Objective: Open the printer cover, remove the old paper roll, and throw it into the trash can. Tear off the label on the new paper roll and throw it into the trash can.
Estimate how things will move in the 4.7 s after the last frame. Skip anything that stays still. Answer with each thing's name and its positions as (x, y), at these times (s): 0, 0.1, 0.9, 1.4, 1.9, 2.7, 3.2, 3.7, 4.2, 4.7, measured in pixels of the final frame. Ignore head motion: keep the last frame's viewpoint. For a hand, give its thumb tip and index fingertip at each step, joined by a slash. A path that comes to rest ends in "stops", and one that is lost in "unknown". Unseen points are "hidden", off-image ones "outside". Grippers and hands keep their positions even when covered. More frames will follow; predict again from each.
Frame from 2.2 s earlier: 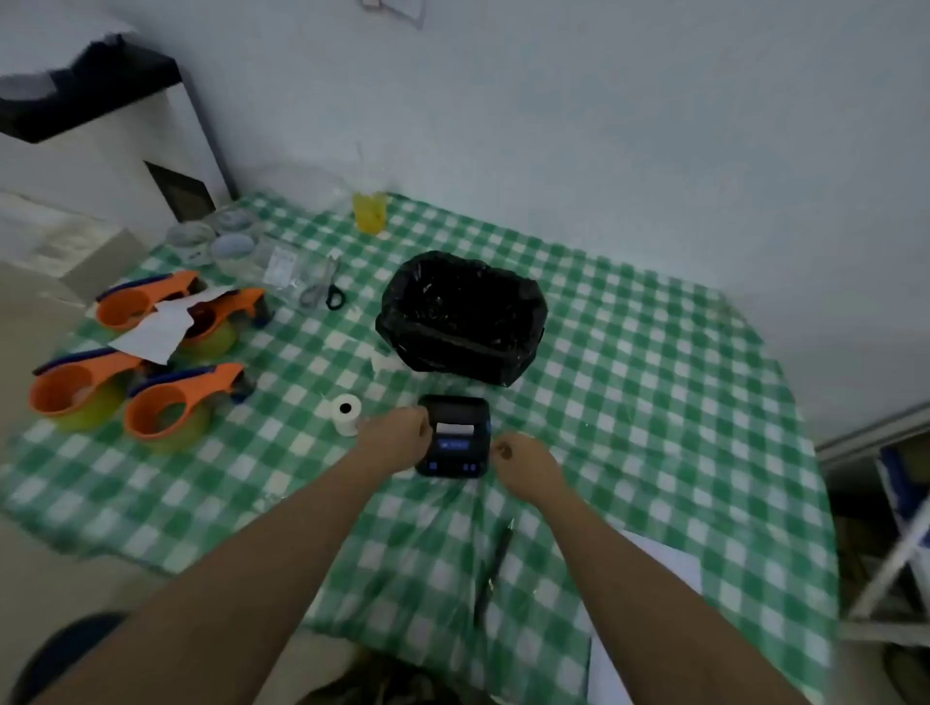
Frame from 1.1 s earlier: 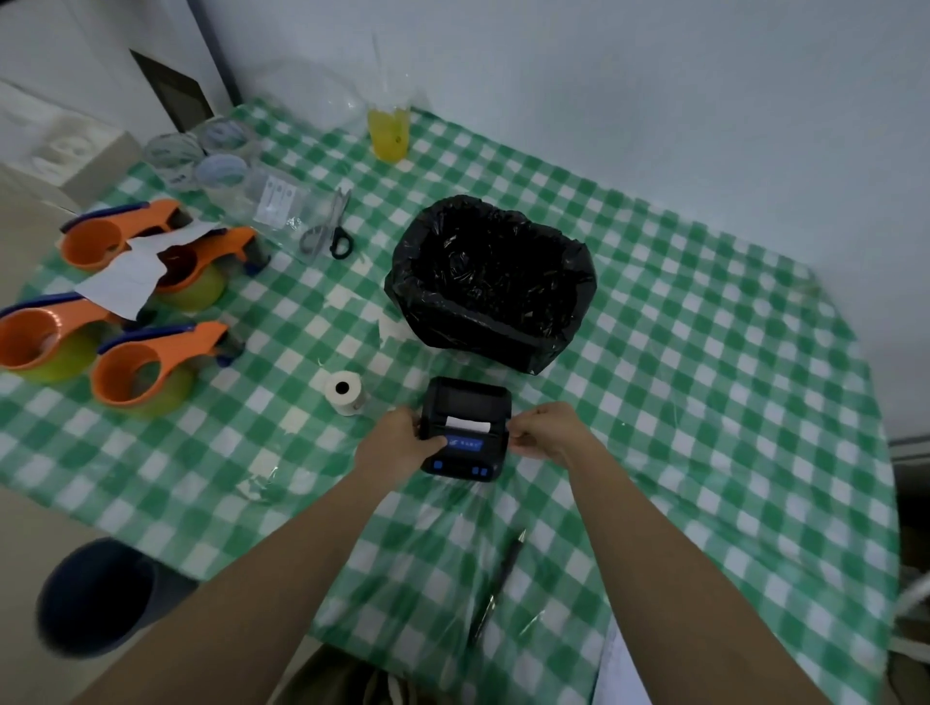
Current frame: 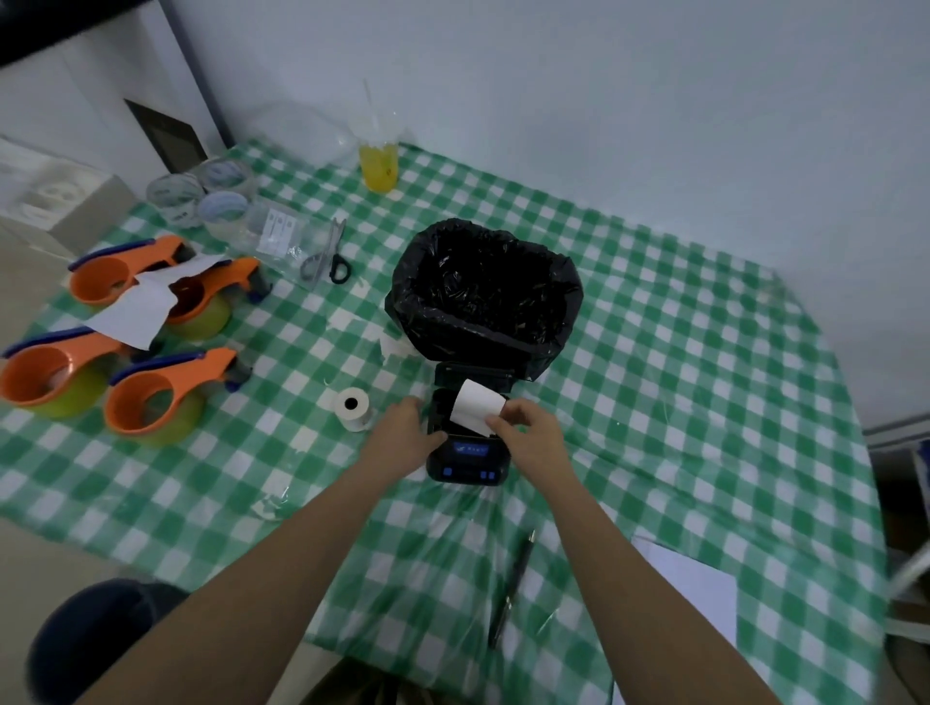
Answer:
small used paper roll: (477, 407) (485, 398) (467, 299) stops
full white paper roll: (353, 408) (353, 408) (359, 408) (362, 408) (446, 362) (504, 356) (509, 364) (508, 377) (506, 386) (502, 384)
red-bordered sticker label: hidden hidden hidden hidden (447, 355) (502, 345) (507, 342) (506, 355) stops
left hand: (444, 433)/(418, 408) (449, 424)/(429, 396) (382, 396)/(372, 358) (360, 418)/(362, 384) (430, 367)/(435, 333) (490, 352)/(492, 343) (495, 351)/(486, 354) (496, 354)/(487, 359) (493, 362)/(489, 361) (495, 363)/(496, 362)
right hand: (489, 417)/(495, 421) (498, 411)/(502, 415) (487, 339)/(487, 318) (463, 375)/(452, 364) (460, 354)/(452, 341) (518, 338)/(507, 340) (525, 321)/(513, 350) (522, 329)/(510, 362) (524, 341)/(506, 366) (520, 347)/(500, 361)

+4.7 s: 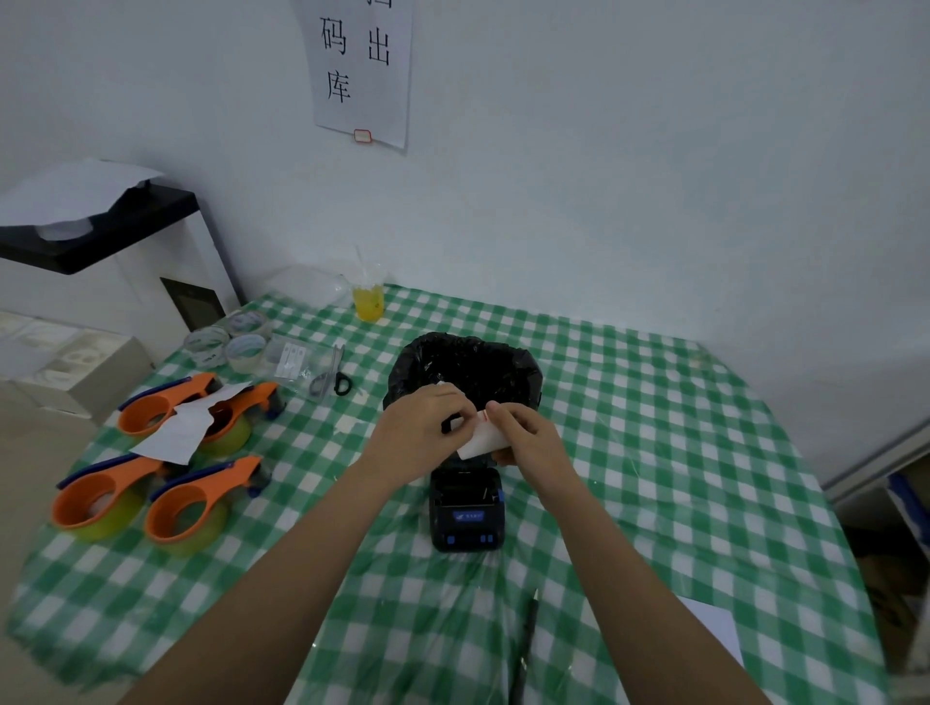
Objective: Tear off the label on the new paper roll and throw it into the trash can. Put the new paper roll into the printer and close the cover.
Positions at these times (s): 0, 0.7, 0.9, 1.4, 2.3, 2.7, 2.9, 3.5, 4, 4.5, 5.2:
full white paper roll: (481, 436) (477, 432) (473, 433) (467, 432) (497, 398) (503, 388) (504, 386) (504, 389) (498, 401) (489, 432) (466, 473)
red-bordered sticker label: (481, 417) (480, 417) (476, 418) (458, 412) (450, 371) (451, 378) (452, 380) hidden hidden hidden hidden
left hand: (472, 417)/(473, 418) (472, 415)/(473, 419) (465, 412)/(469, 417) (453, 398)/(455, 405) (445, 359)/(446, 365) (441, 367)/(447, 379) (445, 366)/(449, 372) (436, 372)/(444, 365) (501, 427)/(477, 388) (517, 457)/(479, 409) (471, 494)/(470, 454)
right hand: (489, 404)/(477, 420) (487, 415)/(476, 416) (486, 418)/(475, 415) (477, 423)/(472, 411) (505, 391)/(506, 384) (512, 381)/(513, 374) (513, 380)/(514, 373) (513, 382)/(515, 375) (506, 410)/(513, 406) (513, 434)/(503, 446) (475, 484)/(475, 453)

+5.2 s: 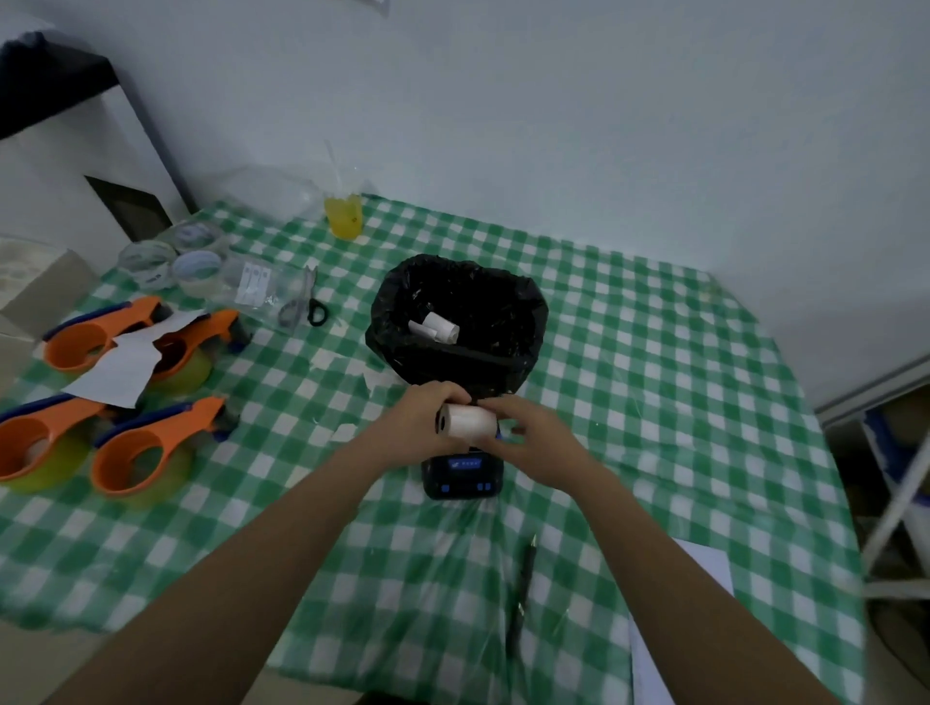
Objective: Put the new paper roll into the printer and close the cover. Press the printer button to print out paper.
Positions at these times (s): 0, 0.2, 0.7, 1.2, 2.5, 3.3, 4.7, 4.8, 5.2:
full white paper roll: (466, 423) (464, 432) (464, 423) (458, 432) (461, 436) (465, 445) stops
left hand: (473, 447)/(471, 401) (464, 459)/(464, 412) (433, 398)/(424, 375) (431, 387)/(433, 376) (435, 400)/(435, 405) (438, 438)/(435, 427) (449, 487)/(434, 440) stops
right hand: (478, 437)/(477, 399) (471, 448)/(469, 411) (478, 445)/(475, 414) (478, 439)/(474, 438) (475, 453)/(476, 454) (492, 423)/(506, 432) (513, 477)/(507, 464) (514, 480)/(509, 465) (514, 485)/(509, 472)

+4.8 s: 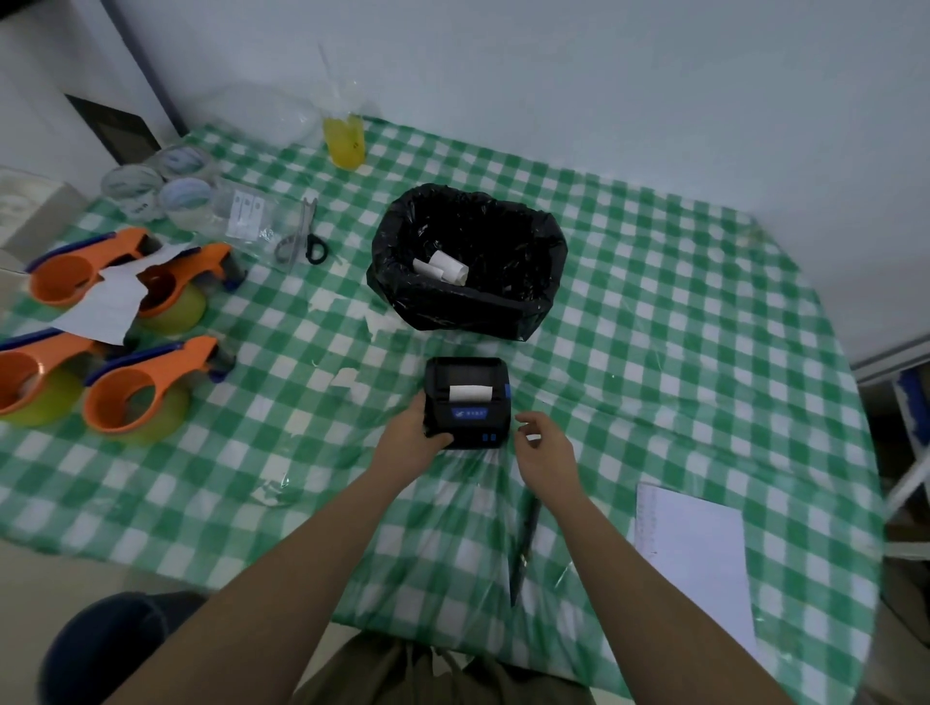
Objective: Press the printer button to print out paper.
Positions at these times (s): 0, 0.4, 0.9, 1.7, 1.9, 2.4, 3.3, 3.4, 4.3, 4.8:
left hand: (451, 435)/(438, 388) (450, 437)/(437, 387) (450, 437)/(439, 389) (449, 437)/(440, 392) (450, 437)/(439, 392) (449, 438)/(439, 395) (449, 436)/(438, 396) (448, 436)/(438, 396) (436, 430)/(430, 390) (428, 425)/(422, 400)
right hand: (522, 431)/(517, 416) (521, 437)/(517, 423) (523, 439)/(520, 424) (523, 441)/(519, 426) (522, 441)/(516, 427) (519, 439)/(515, 423) (509, 441)/(510, 421) (510, 442)/(511, 422) (490, 437)/(507, 411) (494, 435)/(505, 420)

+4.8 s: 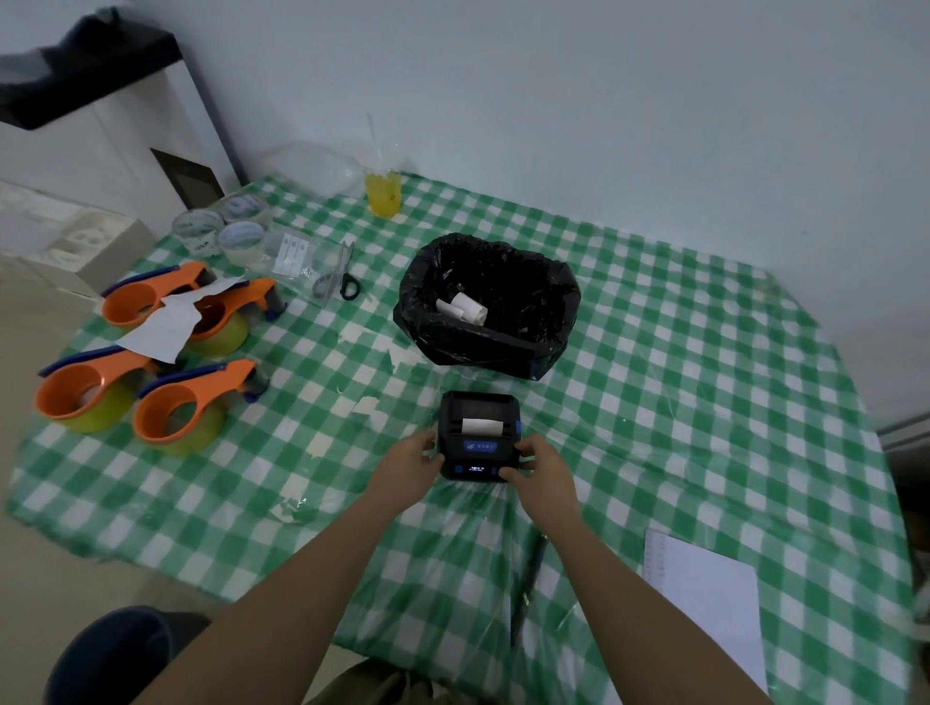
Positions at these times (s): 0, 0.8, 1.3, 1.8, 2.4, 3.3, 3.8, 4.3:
left hand: (439, 454)/(436, 431) (439, 446)/(434, 424) (438, 446)/(434, 424) (437, 443)/(431, 422) (434, 439)/(431, 418) (433, 430)/(433, 411) stops
right hand: (502, 469)/(513, 455) (504, 469)/(514, 457) (506, 469)/(514, 455) (523, 455)/(524, 447) (519, 449)/(515, 445) (524, 444)/(518, 439) stops

